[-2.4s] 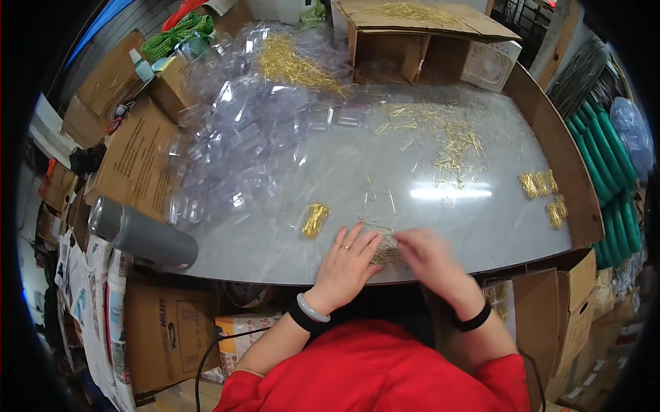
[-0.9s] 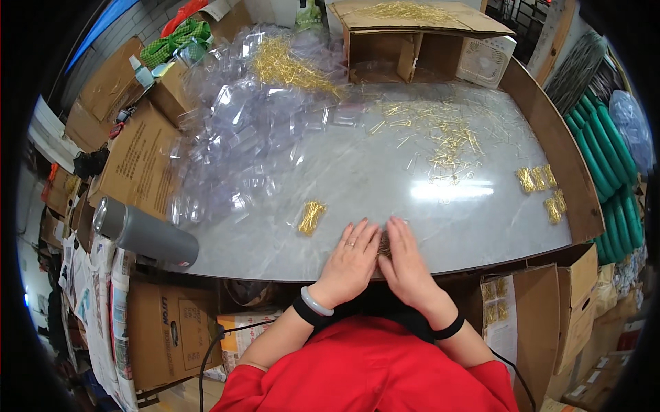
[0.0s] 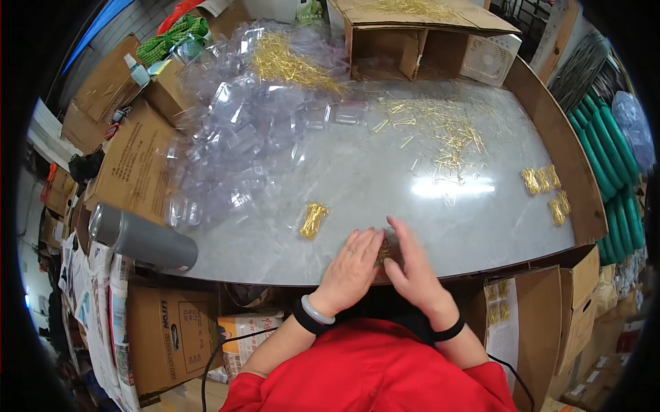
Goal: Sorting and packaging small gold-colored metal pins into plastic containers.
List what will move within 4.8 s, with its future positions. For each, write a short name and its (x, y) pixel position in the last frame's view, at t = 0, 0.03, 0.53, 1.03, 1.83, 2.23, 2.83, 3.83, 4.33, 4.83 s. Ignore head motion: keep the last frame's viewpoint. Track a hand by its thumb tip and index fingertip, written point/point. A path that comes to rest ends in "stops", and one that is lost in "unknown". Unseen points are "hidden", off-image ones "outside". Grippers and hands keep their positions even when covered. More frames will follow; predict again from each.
bunch of gold pins: (387, 250) (386, 250) (368, 253) (365, 249) (368, 247) (373, 250) (394, 258) (390, 251) (383, 251) (377, 252)
left hand: (374, 266)/(380, 230) (374, 267)/(379, 229) (355, 274)/(350, 243) (352, 256)/(353, 246) (352, 262)/(352, 243) (365, 266)/(366, 237) (384, 269)/(388, 239) (374, 269)/(382, 241) (371, 267)/(377, 227) (362, 266)/(370, 222)
right hand: (388, 261)/(391, 221) (388, 262)/(390, 220) (379, 267)/(379, 238) (384, 262)/(375, 244) (378, 263)/(377, 235) (385, 259)/(380, 240) (415, 270)/(416, 248) (398, 260)/(406, 233) (382, 263)/(386, 226) (383, 262)/(376, 241)

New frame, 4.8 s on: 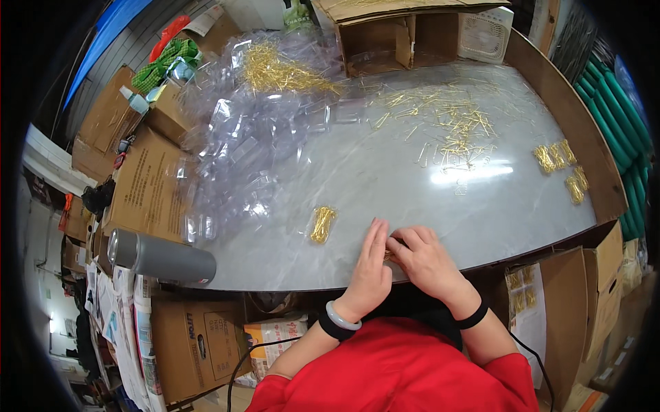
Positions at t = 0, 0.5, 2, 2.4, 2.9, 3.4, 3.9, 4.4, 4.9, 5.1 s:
bunch of gold pins: (390, 250) (382, 252) (389, 247) (388, 244) (386, 253) (395, 243) (412, 228) (409, 229) (393, 251) (391, 253)
clear plastic tray of gold pins: (322, 225) (322, 225) (362, 292) (382, 297) (393, 306) (372, 275) (362, 221) stops
clear plastic tray: hidden hidden hidden hidden hidden hidden hidden (216, 200) (388, 302) (387, 311)
left hand: (376, 266)/(380, 221) (376, 268)/(373, 236) (335, 296)/(342, 296) (360, 302)/(364, 301) (372, 304)/(373, 309) (345, 276)/(350, 281) (269, 201)/(251, 195) (213, 210)/(203, 194) (378, 319)/(376, 293) (373, 320)/(374, 299)
right hand: (397, 260)/(388, 239) (402, 258)/(392, 239) (406, 251)/(397, 235) (405, 247)/(398, 230) (404, 253)/(393, 240) (415, 245)/(405, 232) (428, 230)/(422, 219) (426, 233)/(419, 221) (412, 253)/(403, 240) (409, 257)/(399, 245)

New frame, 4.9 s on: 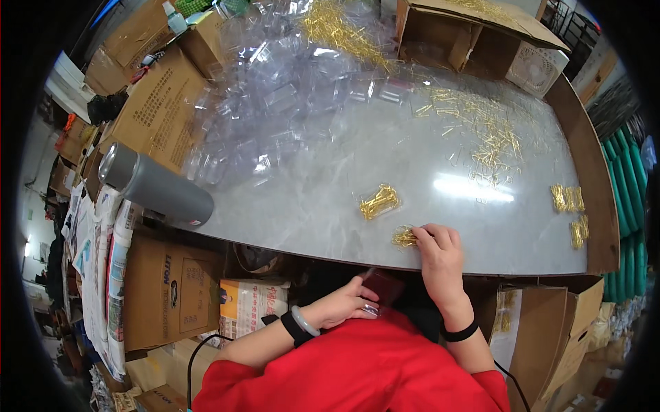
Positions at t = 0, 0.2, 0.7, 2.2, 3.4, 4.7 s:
bunch of gold pins: (405, 237) (402, 238) (393, 256) (397, 240) (354, 206) (343, 210)
clear plastic tray: (381, 287) (377, 297) (395, 284) (395, 241) (350, 206) (342, 212)
bunch of gold pins: hidden hidden hidden hidden (464, 180) (422, 202)
left hand: (368, 302)/(369, 276) (361, 303)/(365, 282) (375, 273)/(385, 274) (388, 261)/(389, 224) (342, 229)/(341, 196) (401, 271)/(402, 216)
right hand: (422, 244)/(418, 229) (418, 248)/(413, 233) (414, 261)/(405, 245) (416, 245)/(413, 226) (446, 220)/(461, 187) (417, 232)/(424, 208)

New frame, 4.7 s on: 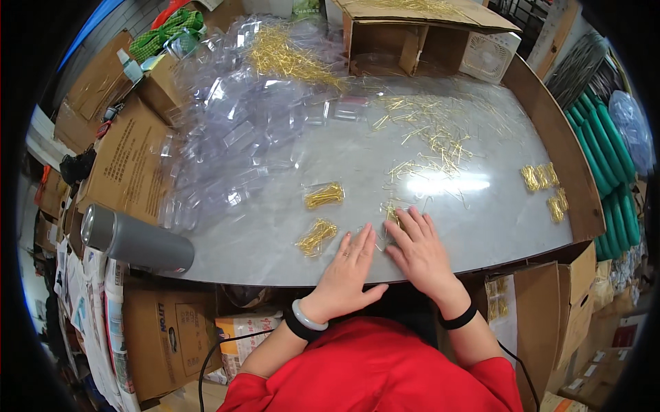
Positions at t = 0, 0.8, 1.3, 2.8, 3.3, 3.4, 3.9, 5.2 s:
bunch of gold pins: (317, 237) (302, 234) (286, 231) stops
clear plastic tray: (317, 238) (302, 235) (286, 232) stops
bunch of gold pins: (392, 214) (365, 235) (378, 242) (377, 244) (383, 241) (385, 241) (390, 244) (383, 245)
left hand: (384, 284)/(374, 232) (362, 262)/(348, 233) (379, 261)/(373, 219) (354, 251)/(354, 233) (375, 265)/(356, 222) (382, 265)/(365, 221) (382, 259)/(386, 229) (380, 260)/(378, 224)
right hand: (393, 243)/(395, 220) (391, 249)/(378, 228) (398, 243)/(391, 229) (382, 256)/(382, 224) (408, 241)/(402, 220) (415, 243)/(412, 218) (409, 248)/(408, 213) (400, 246)/(390, 213)

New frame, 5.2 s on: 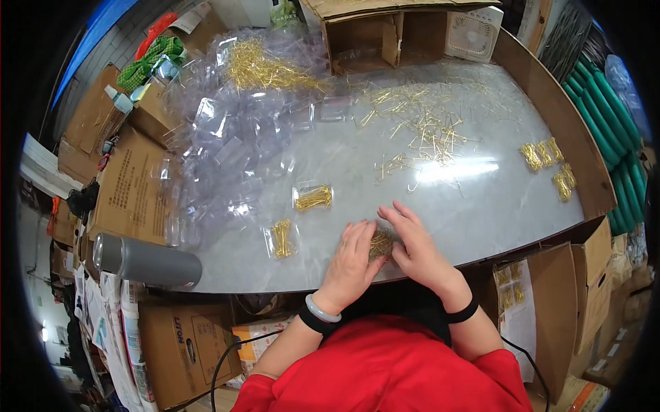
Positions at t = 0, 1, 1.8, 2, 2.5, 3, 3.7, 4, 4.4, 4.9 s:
bunch of gold pins: (381, 243) (375, 248) (375, 247) (378, 245) (382, 245) (395, 243) (393, 246) (392, 246) (391, 246) (382, 249)
left hand: (381, 258)/(373, 223) (380, 263)/(370, 219) (368, 254)/(368, 232) (369, 257)/(367, 232) (379, 268)/(372, 242) (384, 261)/(385, 230) (384, 260)/(385, 232) (382, 260)/(385, 234) (378, 259)/(383, 230) (375, 259)/(374, 225)
right hand: (398, 242)/(384, 210) (382, 253)/(376, 234) (396, 248)/(381, 234) (395, 248)/(385, 229) (398, 251)/(386, 229) (410, 251)/(416, 215) (414, 232)/(402, 206) (410, 240)/(403, 221) (411, 241)/(409, 215) (389, 253)/(382, 234)

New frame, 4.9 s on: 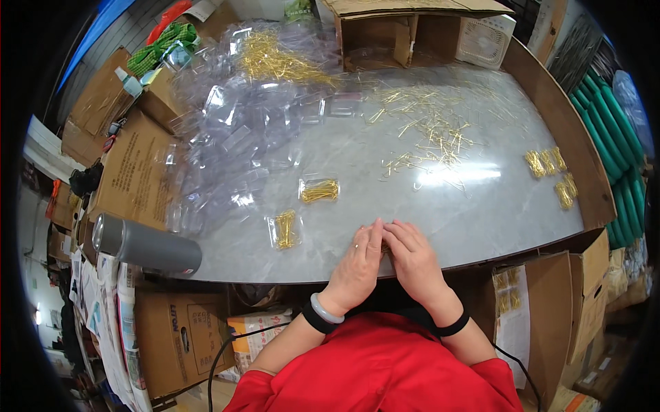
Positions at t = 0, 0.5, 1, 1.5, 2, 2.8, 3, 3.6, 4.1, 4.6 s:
bunch of gold pins: (285, 229) (285, 229) (285, 229) (313, 257) (369, 295) hidden hidden hidden hidden hidden
clear plastic tray: (285, 230) (285, 230) (285, 230) (313, 257) (370, 298) (368, 248) (367, 255) stops
bunch of gold pins: (385, 245) (370, 249) (375, 246) (374, 244) (368, 264) (364, 250) (370, 254) (370, 254) (376, 253) (376, 253)
left hand: (377, 255)/(378, 221) (362, 266)/(353, 249) (285, 257)/(295, 255) (297, 265)/(305, 272) (349, 288)/(353, 297) (350, 242)/(344, 236) (369, 259)/(358, 234) (371, 270)/(360, 239) stops
right hand: (392, 249)/(385, 230) (390, 254)/(381, 234) (393, 248)/(385, 233) (392, 247)/(385, 233) (386, 268)/(376, 252) (381, 254)/(370, 242) (377, 256)/(373, 238) (380, 261)/(383, 236) (400, 249)/(397, 241) (394, 255)/(395, 249)

